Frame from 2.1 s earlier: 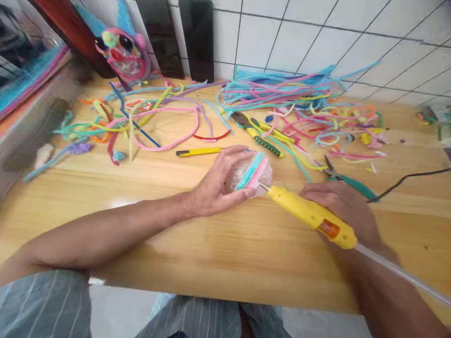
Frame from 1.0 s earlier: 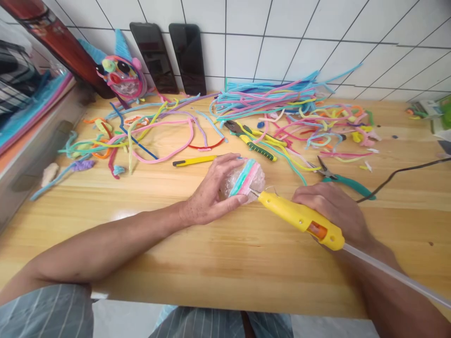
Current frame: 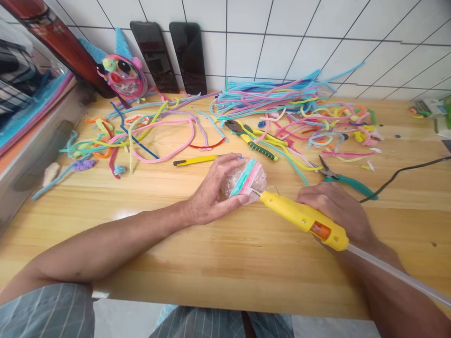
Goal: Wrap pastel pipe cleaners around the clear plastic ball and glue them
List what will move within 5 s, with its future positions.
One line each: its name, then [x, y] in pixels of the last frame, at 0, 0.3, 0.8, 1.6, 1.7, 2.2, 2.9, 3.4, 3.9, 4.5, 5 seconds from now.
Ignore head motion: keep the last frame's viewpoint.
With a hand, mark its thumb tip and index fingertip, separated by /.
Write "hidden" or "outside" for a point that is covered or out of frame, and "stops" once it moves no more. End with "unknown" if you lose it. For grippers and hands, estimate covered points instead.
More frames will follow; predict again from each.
yellow hot glue gun: [304, 219] [305, 218] [305, 219] [333, 203] [334, 202] outside [436, 192] stops

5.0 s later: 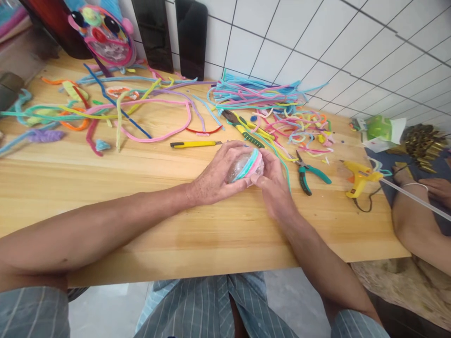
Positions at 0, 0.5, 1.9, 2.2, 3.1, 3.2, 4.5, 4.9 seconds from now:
teal-handled pliers: [307, 173] [307, 173] [275, 181] [271, 181] stops
left hand: [249, 183]/[255, 152] [244, 173]/[245, 147] [245, 172]/[247, 147] [245, 172]/[246, 148] [244, 170]/[244, 147] stops
right hand: [250, 175]/[258, 151] [306, 162]/[310, 157] [286, 181]/[279, 178] [281, 182]/[275, 179] stops

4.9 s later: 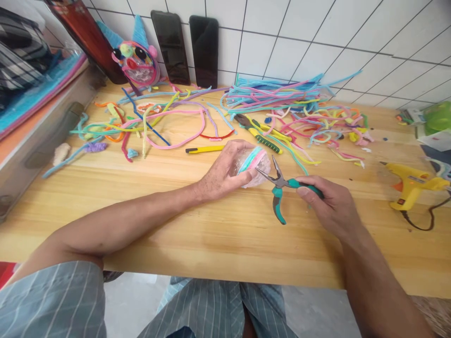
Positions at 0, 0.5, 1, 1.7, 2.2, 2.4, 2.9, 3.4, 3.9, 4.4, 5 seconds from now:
teal-handled pliers: [283, 186] [282, 186] [281, 185] [298, 180] [347, 185] [341, 184] [345, 187] stops
right hand: [295, 187]/[289, 182] [294, 187]/[287, 182] [293, 188]/[287, 182] [311, 182]/[303, 178] [354, 186]/[353, 193] [347, 183]/[352, 185] [251, 176]/[270, 147] [250, 175]/[263, 150] [248, 179]/[263, 152] [248, 179]/[263, 154] [250, 187]/[265, 158]

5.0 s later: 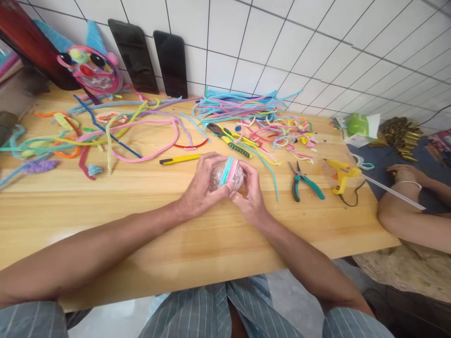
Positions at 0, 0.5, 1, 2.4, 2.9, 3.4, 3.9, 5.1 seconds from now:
clear plastic ball with pastel stripes: [228, 175] [228, 178] [227, 174] [230, 168] [240, 171] [243, 179] [244, 182] [229, 178]
long purple pipe cleaner: [172, 115] [172, 115] [172, 115] [172, 115] [172, 115] [172, 115] [172, 106] [282, 125]
left hand: [232, 184]/[229, 159] [229, 187]/[228, 161] [230, 183]/[225, 158] [238, 176]/[232, 155] [247, 183]/[244, 157] [245, 191]/[247, 167] [245, 194]/[247, 166] [233, 187]/[233, 163]
right hand: [227, 191]/[238, 163] [227, 193]/[238, 165] [225, 190]/[236, 162] [247, 169]/[257, 154] [191, 112]/[198, 107] [180, 117]/[187, 118] [182, 112]/[181, 115] [254, 163]/[260, 155]

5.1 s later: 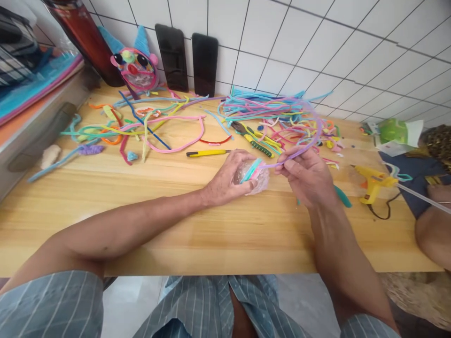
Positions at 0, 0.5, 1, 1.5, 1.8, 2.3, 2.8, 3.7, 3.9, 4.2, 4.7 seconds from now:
long purple pipe cleaner: [319, 122] [321, 147] [321, 155] [318, 156] [319, 157] [319, 158] [318, 159] [321, 157] [321, 158] [322, 158] [325, 159]
right hand: [283, 159]/[287, 154] [271, 167]/[279, 161] [265, 168]/[275, 166] [256, 172]/[269, 168] [255, 172]/[267, 167] [257, 172]/[268, 167] [258, 172]/[267, 167] [260, 174]/[266, 169] stops

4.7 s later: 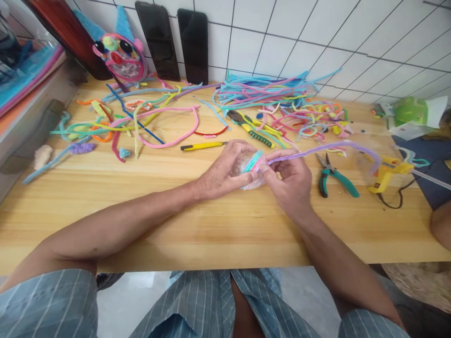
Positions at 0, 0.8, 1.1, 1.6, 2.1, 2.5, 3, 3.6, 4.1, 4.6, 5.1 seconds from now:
long purple pipe cleaner: [330, 146] [299, 141] [284, 140] [281, 142] [274, 142] [284, 141] [273, 151] [269, 153] [272, 146] [267, 149] [267, 149]
right hand: [259, 165]/[264, 161] [261, 163]/[266, 155] [257, 165]/[263, 151] [257, 164]/[260, 151] [276, 161]/[278, 158] [262, 164]/[260, 158] [260, 166]/[260, 165] [258, 167]/[259, 168] [258, 168]/[260, 169] [259, 171]/[260, 165] [257, 168]/[260, 165]

